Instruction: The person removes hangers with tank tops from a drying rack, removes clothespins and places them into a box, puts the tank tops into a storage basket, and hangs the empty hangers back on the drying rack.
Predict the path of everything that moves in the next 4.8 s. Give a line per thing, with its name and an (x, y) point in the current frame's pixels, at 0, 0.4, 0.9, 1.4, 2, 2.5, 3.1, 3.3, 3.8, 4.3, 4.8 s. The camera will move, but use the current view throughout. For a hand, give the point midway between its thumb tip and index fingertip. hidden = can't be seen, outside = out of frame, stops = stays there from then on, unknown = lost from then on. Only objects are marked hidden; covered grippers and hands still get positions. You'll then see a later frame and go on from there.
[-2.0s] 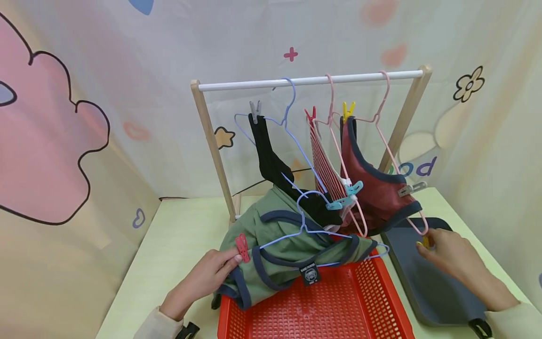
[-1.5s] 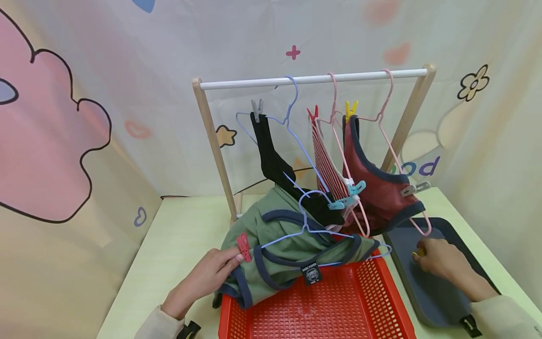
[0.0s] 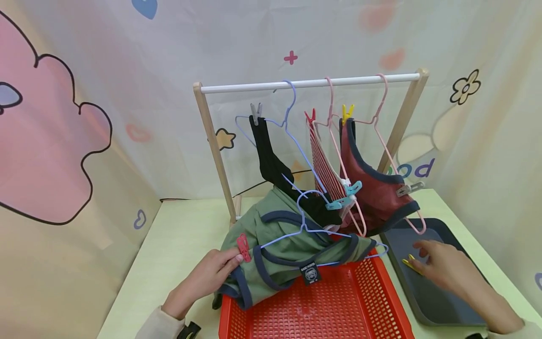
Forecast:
green tank top with navy trim: (284, 249) (284, 249) (285, 249) (285, 249) (267, 237) (275, 212) (276, 214) (276, 213) (279, 219) (280, 218) (276, 208)
right hand: (404, 250) (393, 258) (355, 266) (315, 269) (270, 249) (247, 239) (245, 241) (244, 242) (245, 244) (245, 241) (246, 235)

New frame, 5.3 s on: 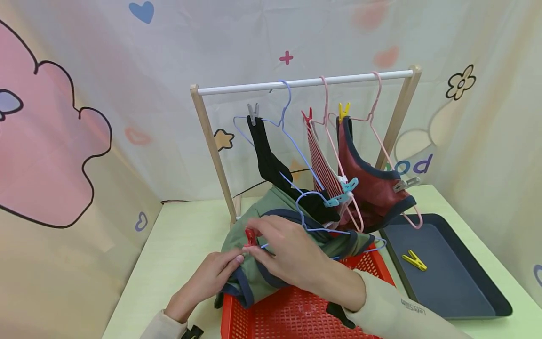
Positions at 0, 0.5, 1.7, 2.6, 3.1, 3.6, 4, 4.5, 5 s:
red clothespin: (252, 237) (297, 234) (421, 256) (435, 262) (431, 273) (435, 277) stops
blue wire hanger: (305, 230) (289, 235) (302, 233) (303, 233) (303, 233) (302, 233) (301, 237) (300, 240) (299, 240)
green tank top with navy trim: (269, 207) (279, 247) (283, 248) (284, 248) (283, 247) (283, 248) stops
right hand: (250, 235) (293, 232) (408, 253) (423, 260) (424, 270) (417, 253) (398, 245) (360, 239) (344, 239)

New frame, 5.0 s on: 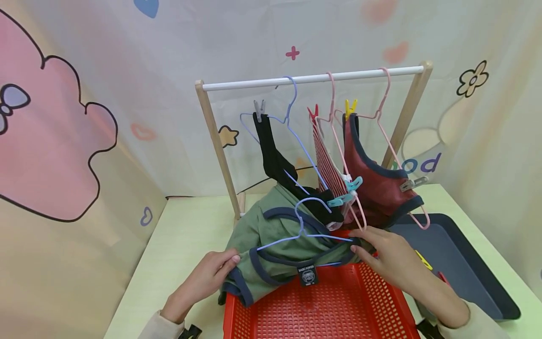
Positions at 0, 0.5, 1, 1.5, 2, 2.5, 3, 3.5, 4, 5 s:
blue wire hanger: (302, 238) (300, 240) (300, 240) (297, 237) (296, 237) (295, 238) (294, 239) (294, 239) (287, 234) (287, 238)
right hand: (348, 238) (350, 242) (359, 242) (363, 238) (364, 238) (371, 237) (379, 238) (382, 236) (391, 234) (374, 232)

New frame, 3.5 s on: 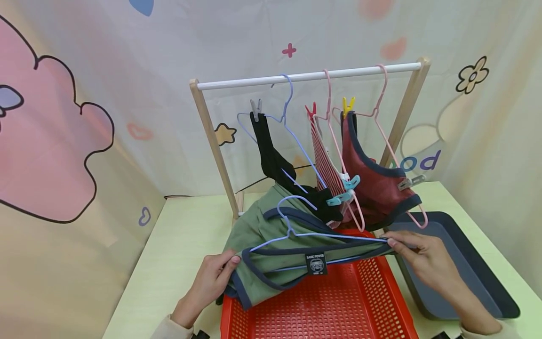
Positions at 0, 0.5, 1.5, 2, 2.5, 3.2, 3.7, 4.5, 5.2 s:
blue wire hanger: (292, 238) (285, 234) (285, 237) (278, 239) (280, 239) (283, 241) (283, 240) (288, 242) (296, 247)
green tank top with navy trim: (283, 247) (283, 245) (283, 248) (280, 246) (280, 247) (283, 248) (282, 247) (276, 248) (272, 243)
left hand: (243, 257) (240, 256) (238, 259) (232, 260) (233, 261) (230, 261) (230, 263) (233, 262) (237, 263)
right hand: (381, 235) (389, 233) (372, 231) (371, 235) (373, 236) (375, 237) (377, 237) (366, 259) (384, 257)

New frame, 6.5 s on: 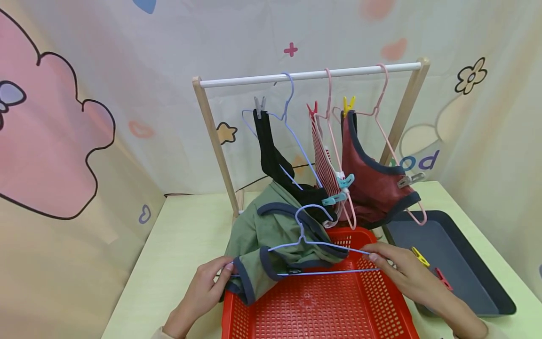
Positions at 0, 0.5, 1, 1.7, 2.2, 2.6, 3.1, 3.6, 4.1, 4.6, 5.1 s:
blue wire hanger: (302, 246) (302, 247) (305, 247) (307, 245) (310, 245) (313, 243) (318, 240) (312, 243) (304, 252) (302, 252) (300, 258)
left hand: (240, 260) (236, 250) (264, 247) (238, 248) (222, 255) (225, 261) (236, 267) (237, 266) (253, 273) (250, 276) (247, 279)
right hand: (362, 249) (363, 253) (366, 252) (368, 251) (370, 251) (373, 251) (375, 250) (371, 249) stops

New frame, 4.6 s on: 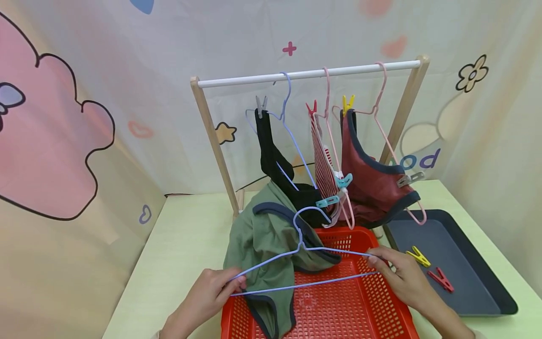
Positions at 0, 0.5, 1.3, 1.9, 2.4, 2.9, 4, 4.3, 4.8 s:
blue wire hanger: (302, 252) (299, 258) (273, 252) (221, 225) (184, 204) (177, 189) (206, 149) (206, 136) (205, 128)
left hand: (250, 276) (246, 279) (227, 279) (202, 270) (184, 261) (177, 251) (204, 218) (207, 208) (212, 199)
right hand: (364, 251) (367, 248) (372, 258) stops

